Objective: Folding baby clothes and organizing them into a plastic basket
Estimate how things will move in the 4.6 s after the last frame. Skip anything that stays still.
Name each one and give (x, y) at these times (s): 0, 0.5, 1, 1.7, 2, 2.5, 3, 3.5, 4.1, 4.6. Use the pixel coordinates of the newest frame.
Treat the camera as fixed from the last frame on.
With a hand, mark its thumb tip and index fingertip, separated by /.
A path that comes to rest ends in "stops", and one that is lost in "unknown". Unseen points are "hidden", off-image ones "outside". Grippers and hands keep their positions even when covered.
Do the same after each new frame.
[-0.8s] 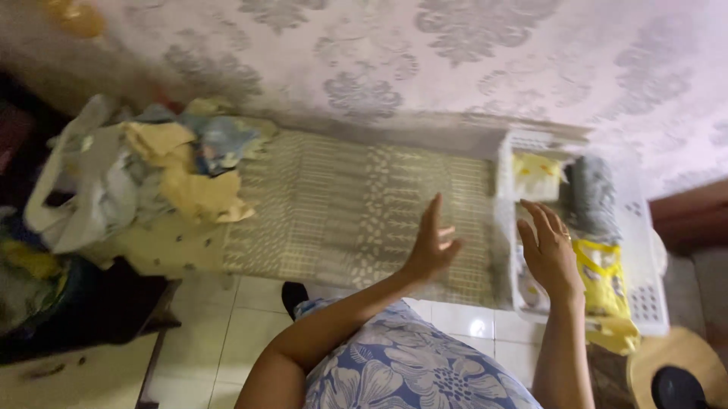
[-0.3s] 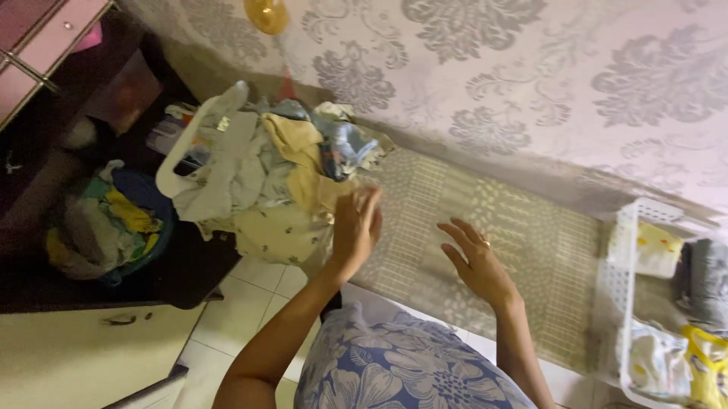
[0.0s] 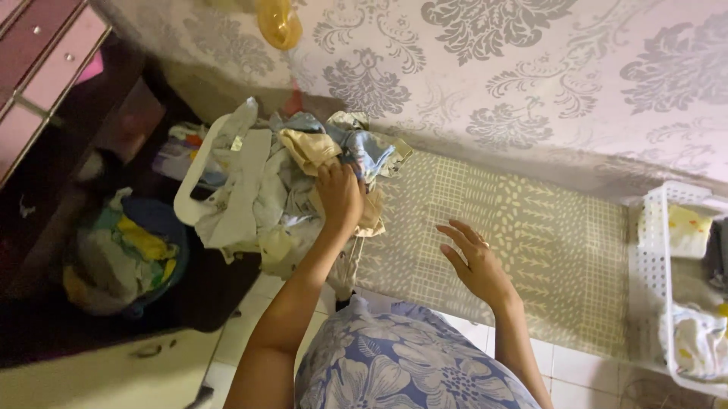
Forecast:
blue patterned baby pants: (364, 155) (433, 184) (541, 216) (541, 231) (558, 240) (574, 217) (471, 239) (534, 213) (566, 259) (498, 222)
left hand: (364, 182)/(349, 174) (452, 235)/(443, 199) (498, 237)/(499, 226) (583, 244)/(581, 235) (637, 291)/(655, 277) (564, 285)/(568, 267) (559, 296)/(566, 283) (574, 291)/(583, 275) (648, 375)/(652, 363) (455, 159)/(447, 162)
right hand: (443, 248)/(436, 228) (463, 209)/(471, 185) (594, 213)/(607, 172) (589, 283)/(589, 286) (599, 277)/(603, 291) (548, 227)/(555, 239) (538, 235)/(544, 244) (547, 237)/(553, 247) (553, 200)/(556, 211) (514, 250)/(503, 229)

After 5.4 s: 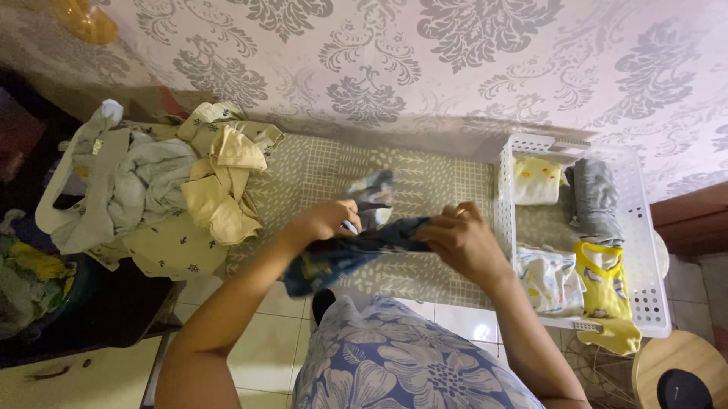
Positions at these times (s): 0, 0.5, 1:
blue patterned baby pants: (358, 239) (366, 201) (373, 182)
left hand: (357, 236)/(357, 234) (322, 192)/(320, 181) (383, 193)/(383, 187)
right hand: (429, 239)/(424, 241) (444, 195)/(445, 192) (399, 207)/(395, 200)

